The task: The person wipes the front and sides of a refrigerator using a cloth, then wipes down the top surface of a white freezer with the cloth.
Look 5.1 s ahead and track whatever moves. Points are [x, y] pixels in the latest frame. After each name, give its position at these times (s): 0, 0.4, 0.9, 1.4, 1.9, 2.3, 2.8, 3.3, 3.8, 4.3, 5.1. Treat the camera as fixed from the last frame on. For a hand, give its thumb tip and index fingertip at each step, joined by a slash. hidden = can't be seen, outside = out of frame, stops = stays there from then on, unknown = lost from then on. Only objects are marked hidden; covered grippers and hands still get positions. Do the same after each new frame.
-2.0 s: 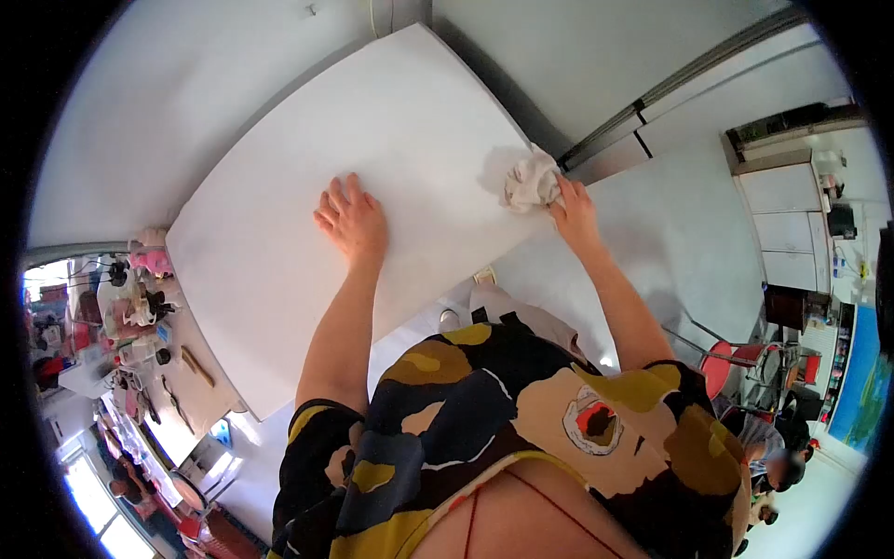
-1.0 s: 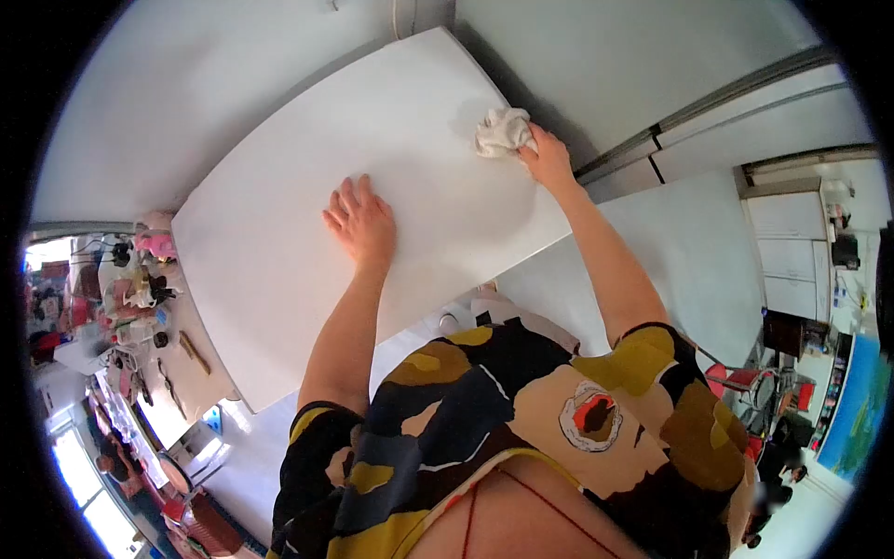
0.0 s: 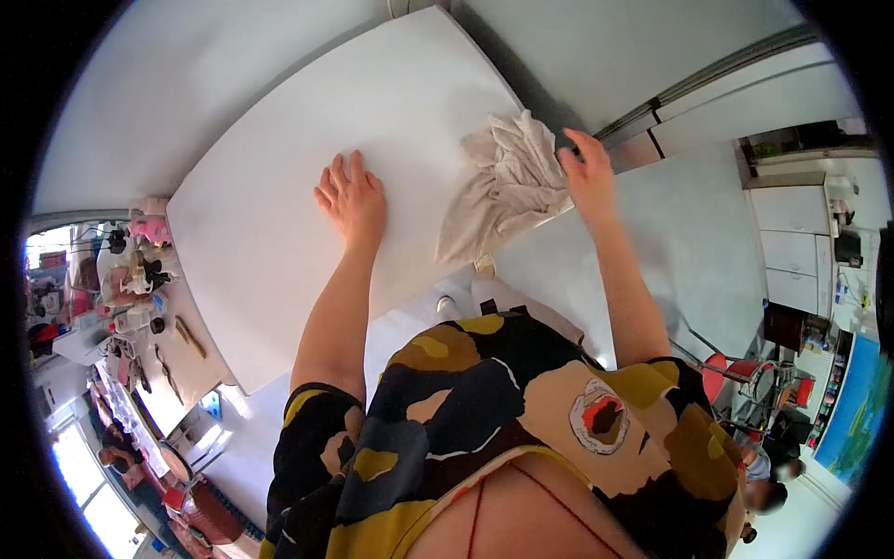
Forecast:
off-white cleaning cloth: [506, 182] [480, 217] [454, 205] [492, 119] [456, 119] [377, 133] [415, 48] [388, 43] [330, 76] [334, 71] [294, 126]
left hand: [365, 173]/[355, 150] [367, 172]/[355, 151] [367, 171]/[355, 150] [368, 173]/[355, 153] [365, 179]/[354, 157] [363, 179]/[353, 157] [362, 180]/[353, 157] [366, 180]/[355, 157] [369, 181]/[356, 156] [376, 177]/[360, 152] [293, 190]/[280, 170]
right hand: [562, 150]/[567, 131] [488, 245]/[483, 207] [462, 234]/[452, 213] [483, 127]/[484, 105] [454, 127]/[444, 105] [389, 125]/[377, 110] [401, 42]/[398, 14] [370, 27]/[385, 25] [307, 58]/[320, 57] [307, 63]/[325, 59] [299, 97]/[289, 93]

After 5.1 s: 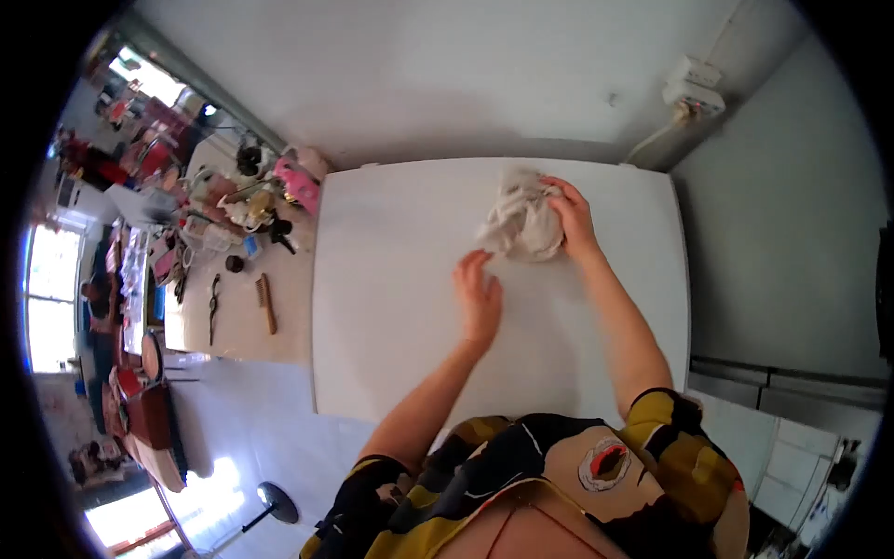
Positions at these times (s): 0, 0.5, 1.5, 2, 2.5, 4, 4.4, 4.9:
off-white cleaning cloth: [522, 218] [530, 225] [398, 169] [537, 169] [560, 177] [432, 182] [529, 139] [507, 151]
left hand: [493, 278]/[493, 253] [520, 249]/[503, 208] [385, 163]/[386, 140] [557, 148]/[550, 151] [570, 160]/[564, 167] [447, 170]/[442, 174] [516, 116]/[519, 125] [513, 145]/[503, 121]
right hand: [544, 196]/[533, 181] [571, 201]/[540, 185] [492, 186]/[490, 175] [468, 209]/[468, 197] [471, 211]/[472, 195] [478, 204]/[475, 192] [479, 204]/[475, 191] [503, 190]/[503, 195]

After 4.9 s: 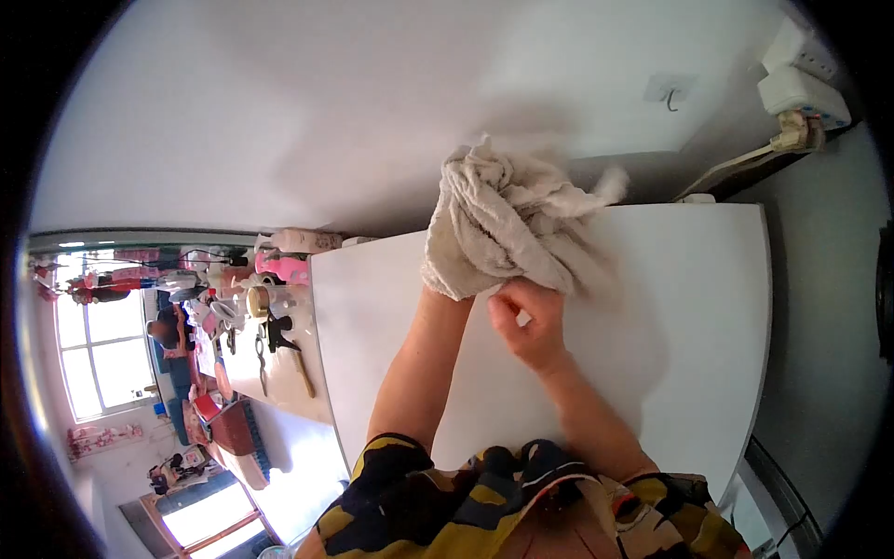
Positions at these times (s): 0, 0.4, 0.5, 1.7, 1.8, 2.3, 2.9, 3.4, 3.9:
off-white cleaning cloth: [506, 221] [476, 228] [419, 221] [414, 241] [385, 248] [375, 243] [355, 248] [365, 237] [375, 233]
left hand: [514, 208]/[492, 167] [432, 204]/[435, 167] [405, 218]/[406, 191] [410, 214]/[407, 210] [396, 211]/[392, 207] [369, 221]/[359, 212] [359, 217]/[352, 209] [372, 226]/[362, 216] [373, 230]/[368, 227]
right hand: [500, 294]/[501, 300] [491, 294]/[492, 304] [492, 291]/[492, 300] [474, 302]/[467, 300] stops

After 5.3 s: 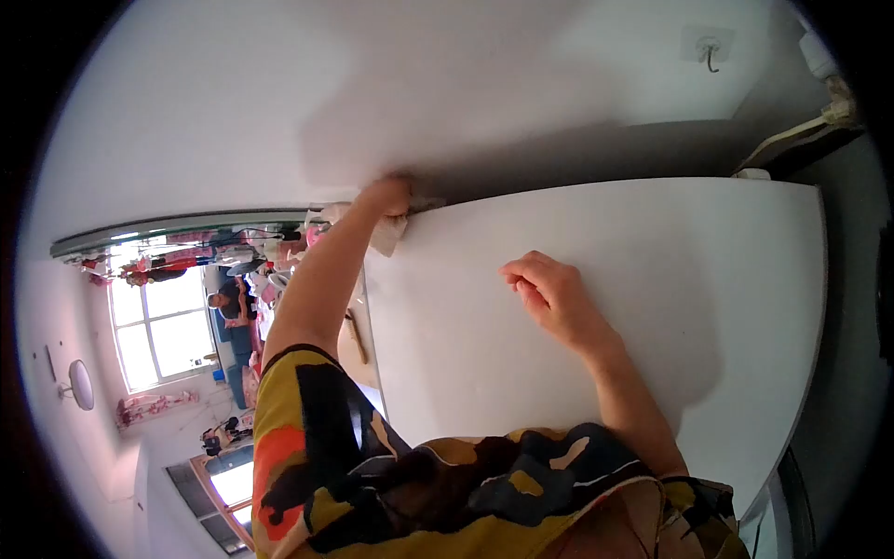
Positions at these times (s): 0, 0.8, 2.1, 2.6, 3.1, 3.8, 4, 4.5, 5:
off-white cleaning cloth: [395, 226] [389, 236] [382, 238] [396, 243] [393, 242] [391, 251] [393, 248] [389, 249] [378, 242]
left hand: [396, 204]/[400, 194] [406, 192]/[406, 185] [359, 200]/[363, 186] [421, 202]/[421, 200] [392, 212]/[390, 211] [383, 210]/[385, 210] [394, 210]/[395, 208] [402, 205]/[402, 203] [357, 194]/[363, 192]

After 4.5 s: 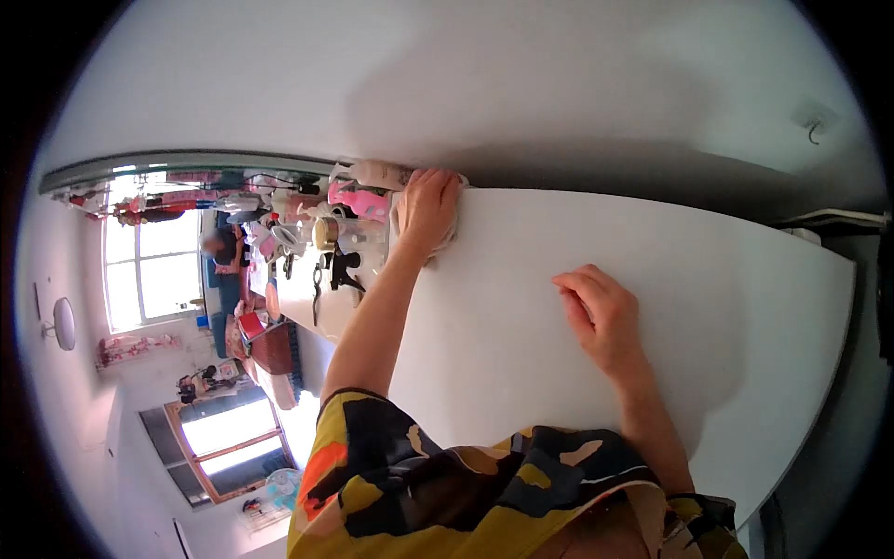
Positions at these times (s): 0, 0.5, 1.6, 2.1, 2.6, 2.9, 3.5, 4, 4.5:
off-white cleaning cloth: [426, 224] [410, 212] [416, 189] [479, 193] [761, 240] [749, 238] [781, 216] [769, 213] [711, 228]
left hand: [450, 177]/[449, 175] [397, 155]/[402, 154] [462, 177]/[463, 175] [513, 162]/[516, 163] [804, 219]/[795, 214] [790, 220]/[779, 218] [790, 198]/[815, 176] [761, 182]/[767, 80] [712, 188]/[713, 139]
right hand: [568, 289]/[561, 279] [569, 291]/[563, 281] [555, 292]/[554, 279] [562, 296]/[562, 282] [563, 304]/[564, 285] [561, 309]/[563, 296] [559, 294]/[554, 287] [565, 320]/[557, 312] [680, 328]/[687, 296]

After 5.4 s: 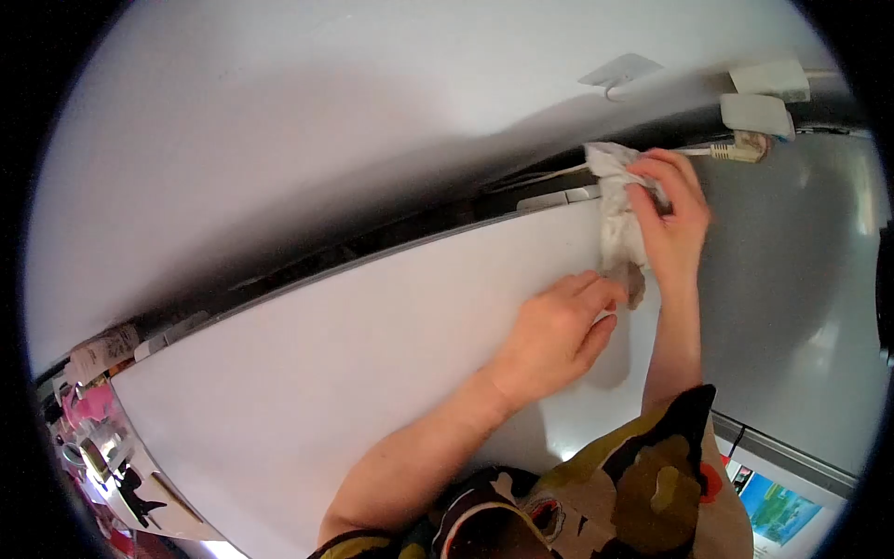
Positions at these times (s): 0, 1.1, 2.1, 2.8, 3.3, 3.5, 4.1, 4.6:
off-white cleaning cloth: [622, 210] [622, 226] [639, 234] [649, 242] [646, 229] stops
left hand: [606, 318]/[615, 297] [593, 306]/[605, 291] [594, 307]/[607, 294] [598, 313]/[609, 300] [592, 310]/[605, 298] stops
right hand: [636, 183]/[639, 163] [598, 208]/[599, 195] [601, 172]/[604, 170] [611, 201]/[610, 194] [606, 192]/[609, 188] [618, 187]/[623, 185] stops

